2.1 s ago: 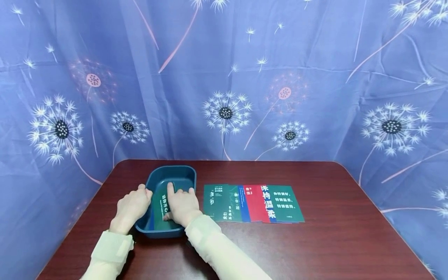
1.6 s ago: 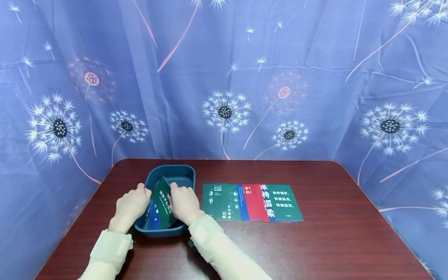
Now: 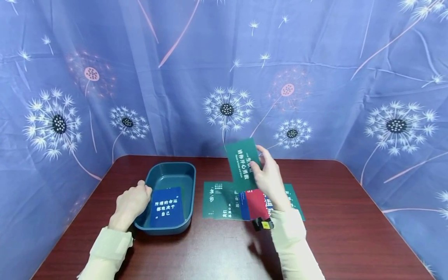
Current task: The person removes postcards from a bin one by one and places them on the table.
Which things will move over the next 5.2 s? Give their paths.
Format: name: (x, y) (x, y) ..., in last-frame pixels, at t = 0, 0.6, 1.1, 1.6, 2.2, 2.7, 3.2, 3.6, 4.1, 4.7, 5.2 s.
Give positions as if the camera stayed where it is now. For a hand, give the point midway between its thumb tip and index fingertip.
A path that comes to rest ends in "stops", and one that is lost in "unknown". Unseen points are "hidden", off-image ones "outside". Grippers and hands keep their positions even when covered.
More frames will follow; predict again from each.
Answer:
green postcard with two lines of bold white text: (244, 164) (285, 184) (295, 195) (294, 198) (291, 200) stops
right hand: (255, 154) (296, 174) (306, 188) (307, 194) (305, 199) (305, 201) (306, 192) (279, 172) (214, 181) (170, 192) (169, 198)

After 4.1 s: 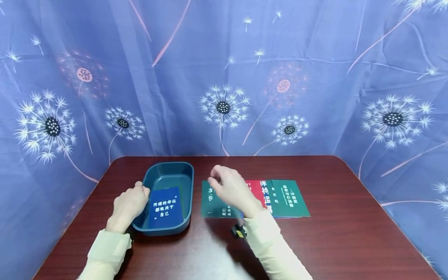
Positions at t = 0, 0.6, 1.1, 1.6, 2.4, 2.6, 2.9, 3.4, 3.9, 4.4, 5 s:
blue postcard with three lines of white text: (165, 207) (165, 207) (161, 209) (160, 209) (162, 207) (163, 205) (162, 204) (163, 197) (163, 186) (185, 180) (211, 177)
right hand: (212, 180) (168, 192) (168, 198) (165, 201) (165, 199) (167, 197) (169, 197) (169, 184) (169, 181) (193, 172) (218, 172)

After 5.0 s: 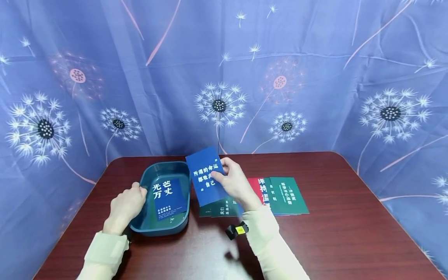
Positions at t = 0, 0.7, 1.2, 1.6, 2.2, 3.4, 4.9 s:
blue postcard with three lines of white text: (207, 176) (253, 167) (287, 174) (298, 187) (294, 192) stops
right hand: (215, 171) (261, 163) (294, 169) (307, 181) (304, 188) (293, 169) (192, 187)

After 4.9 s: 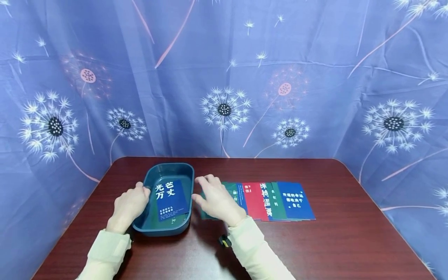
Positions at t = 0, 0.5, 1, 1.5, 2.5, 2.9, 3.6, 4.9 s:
blue postcard with four large white characters: (171, 200) (171, 200) (166, 197) (164, 197) (168, 193) (193, 178) (258, 176) (304, 199)
right hand: (195, 189) (165, 199) (166, 196) (169, 194) (173, 178) (198, 167) (261, 165) (314, 190)

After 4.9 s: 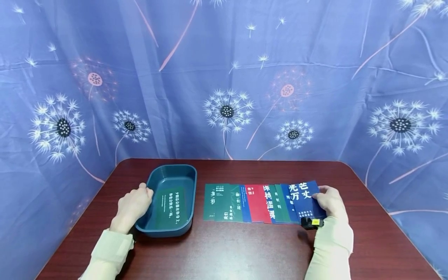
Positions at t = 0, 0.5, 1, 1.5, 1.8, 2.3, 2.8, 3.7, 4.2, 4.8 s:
right hand: (318, 193) (320, 192) (328, 179) (313, 155) (281, 150) (225, 161) (179, 185) (168, 198) stops

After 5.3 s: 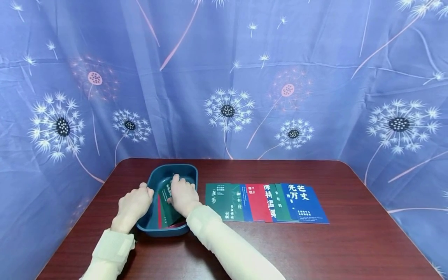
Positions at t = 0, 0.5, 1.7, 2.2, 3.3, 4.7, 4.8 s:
green postcard with two long lines of white text: (169, 202) (167, 198) (229, 184) (278, 180) (314, 201) (316, 204) (316, 204)
right hand: (173, 190) (171, 191) (234, 180) (283, 174) (319, 194) (324, 181) (318, 177)

